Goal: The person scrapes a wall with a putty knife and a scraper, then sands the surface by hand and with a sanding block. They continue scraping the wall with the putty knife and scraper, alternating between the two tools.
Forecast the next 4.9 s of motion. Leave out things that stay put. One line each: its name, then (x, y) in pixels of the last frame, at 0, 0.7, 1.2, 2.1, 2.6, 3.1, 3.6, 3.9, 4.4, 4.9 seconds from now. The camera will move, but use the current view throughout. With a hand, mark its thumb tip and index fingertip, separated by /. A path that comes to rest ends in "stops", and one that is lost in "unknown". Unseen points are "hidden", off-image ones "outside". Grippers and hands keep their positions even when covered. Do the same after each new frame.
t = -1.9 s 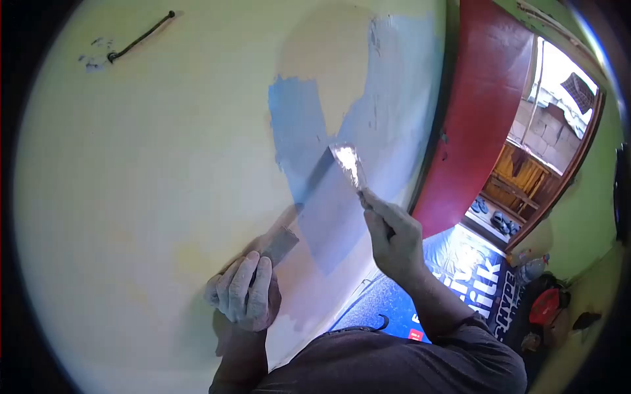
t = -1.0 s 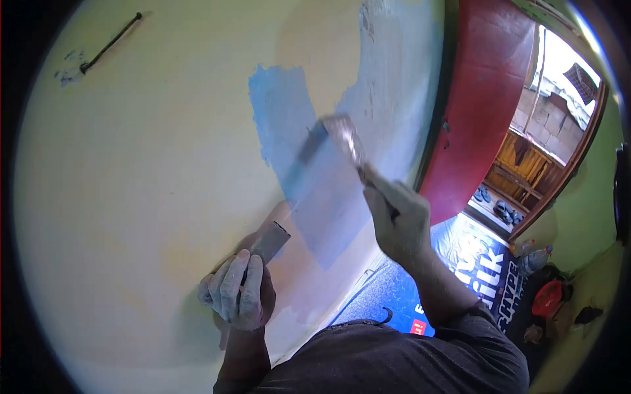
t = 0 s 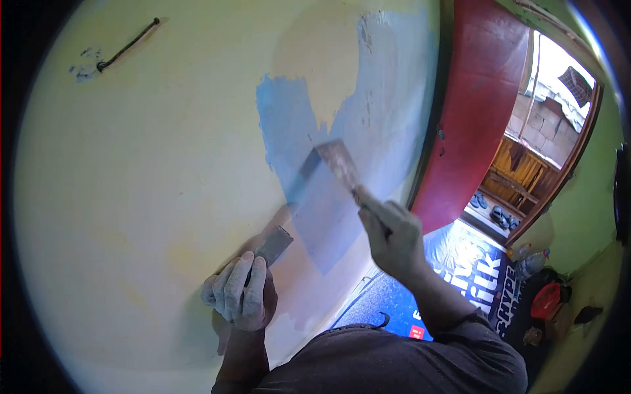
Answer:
metal putty knife: (351, 182) (349, 181) (356, 153) (354, 167) (355, 168) (354, 159) (351, 151) (350, 154) (351, 164) (354, 161)
right hand: (367, 214)/(361, 189) (360, 207)/(357, 181) (368, 184)/(365, 159) (368, 193)/(365, 173) (370, 196)/(366, 172) (371, 190)/(366, 166) (368, 182)/(362, 158) (366, 186)/(362, 161) (370, 192)/(364, 170) (370, 191)/(365, 169)

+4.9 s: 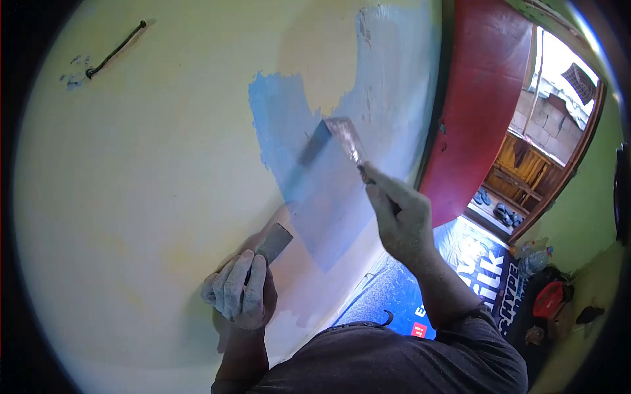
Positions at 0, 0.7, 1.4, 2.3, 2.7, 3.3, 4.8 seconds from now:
metal putty knife: (356, 160) (356, 169) (378, 227) (388, 277) (398, 276) (403, 275) (382, 177)
rolled sandpaper block: (268, 247) (269, 246) (300, 236) (365, 145) (380, 33) (349, 190) (309, 215)
left hand: (256, 262)/(259, 259) (259, 261)/(262, 259) (291, 253)/(292, 240) (353, 164)/(361, 154) (355, 39)/(364, 21) (331, 201)/(338, 194) (299, 232)/(306, 222)
right hand: (372, 190)/(367, 167) (371, 193)/(367, 171) (357, 252)/(371, 234) (389, 296)/(392, 283) (400, 295)/(401, 282) (416, 288)/(410, 275) (390, 198)/(386, 181)

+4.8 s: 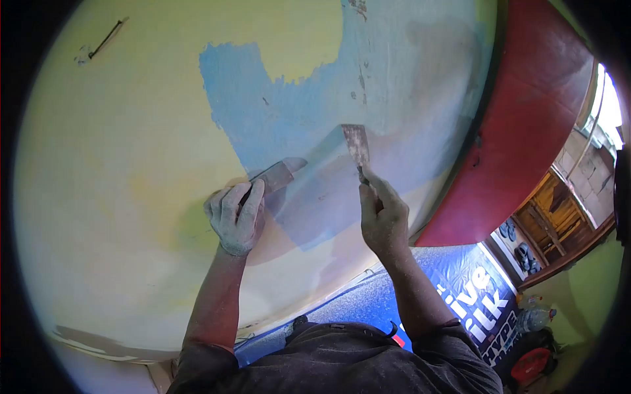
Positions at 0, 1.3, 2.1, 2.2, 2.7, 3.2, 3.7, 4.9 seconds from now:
metal putty knife: (361, 163) (338, 137) (340, 117) (346, 99) (343, 136) (346, 106) (351, 126) (325, 130)
rolled sandpaper block: (270, 180) (268, 182) (268, 182) (269, 183) (270, 183) (275, 190) (278, 192) (292, 152)
left hand: (258, 194)/(262, 184) (257, 195)/(260, 182) (258, 196)/(261, 183) (257, 197)/(261, 184) (257, 194)/(263, 183) (260, 198)/(265, 190) (262, 201)/(267, 190) (266, 152)/(273, 135)
right hand: (363, 188)/(365, 168) (345, 161)/(347, 134) (347, 142)/(354, 114) (351, 127)/(355, 99) (349, 160)/(352, 136) (354, 131)/(359, 108) (357, 153)/(362, 131) (339, 158)/(337, 131)

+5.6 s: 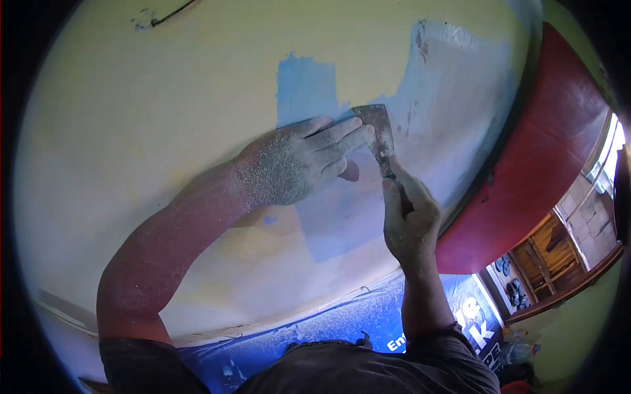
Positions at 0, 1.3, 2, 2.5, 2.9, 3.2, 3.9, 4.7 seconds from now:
metal putty knife: (383, 156) (369, 140) (365, 146) (372, 155) (373, 136) (374, 147) (370, 134) (375, 131)
rolled sandpaper block: (348, 170) (351, 166) (352, 167) (352, 170) (355, 162) (355, 165) (357, 157) (362, 160)
left hand: (326, 169)/(343, 148) (328, 168)/(335, 152) (331, 164)/(336, 151) (329, 168)/(333, 155) (337, 157)/(336, 148) (332, 164)/(336, 151) (334, 156)/(346, 138) (339, 156)/(347, 141)
right hand: (388, 183)/(393, 158) (377, 175)/(380, 147) (373, 178)/(376, 150) (379, 186)/(382, 158) (378, 171)/(381, 142) (383, 178)/(384, 148) (379, 168)/(381, 144) (384, 164)/(386, 138)

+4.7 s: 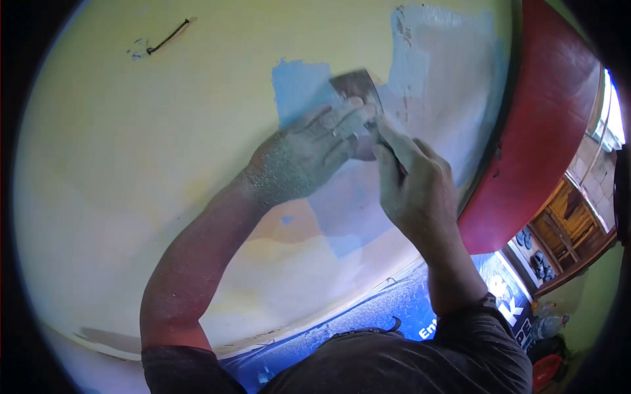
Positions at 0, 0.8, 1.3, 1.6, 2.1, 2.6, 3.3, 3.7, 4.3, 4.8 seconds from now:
metal putty knife: (371, 118) (375, 126) (371, 111) (372, 107) (375, 123) (365, 103) (392, 226) (391, 269) (398, 267) (399, 259)
rolled sandpaper block: (364, 148) (363, 149) (362, 141) (362, 143) (365, 148) (362, 141) (361, 162) (346, 38) (354, 165) (351, 163)
left hand: (342, 147)/(347, 132) (340, 150)/(344, 138) (342, 143)/(345, 131) (345, 142)/(349, 126) (344, 150)/(346, 141) (347, 144)/(351, 127) (332, 164)/(352, 148) (319, 53)/(340, 29) (332, 177)/(345, 159) (332, 176)/(342, 158)
right hand: (384, 147)/(382, 123) (387, 160)/(387, 133) (384, 143)/(382, 118) (384, 139)/(382, 111) (386, 151)/(385, 123) (378, 136)/(375, 101) (381, 238)/(387, 238) (390, 282)/(394, 279) (402, 279)/(403, 272) (405, 277)/(404, 265)

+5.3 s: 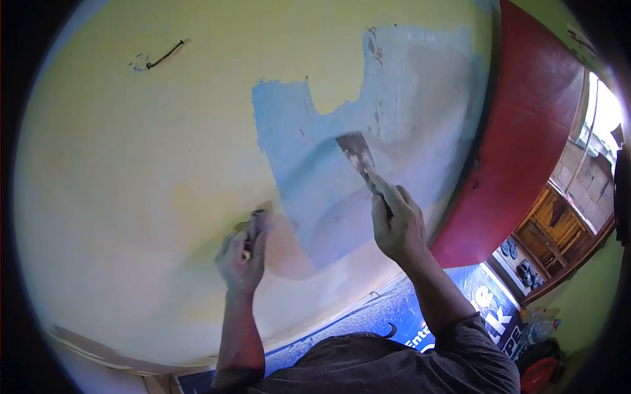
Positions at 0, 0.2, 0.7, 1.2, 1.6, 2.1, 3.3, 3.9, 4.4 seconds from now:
metal putty knife: (366, 172) (359, 160) (358, 157) (356, 146) (357, 141) (354, 149) (355, 146) (355, 145) (358, 137)
rolled sandpaper block: (255, 227) (217, 234) (223, 238) stops
left hand: (262, 235)/(250, 236) (224, 238)/(213, 243) (229, 246)/(218, 246) (230, 243)/(215, 249) (229, 245)/(216, 248) stops
right hand: (378, 199)/(374, 171) (367, 186)/(366, 159) (363, 181)/(366, 164) (360, 171)/(363, 155) (359, 165)/(364, 148) (360, 174)/(362, 158) (362, 167)/(364, 153) (362, 168)/(362, 153) (365, 161)/(366, 146)

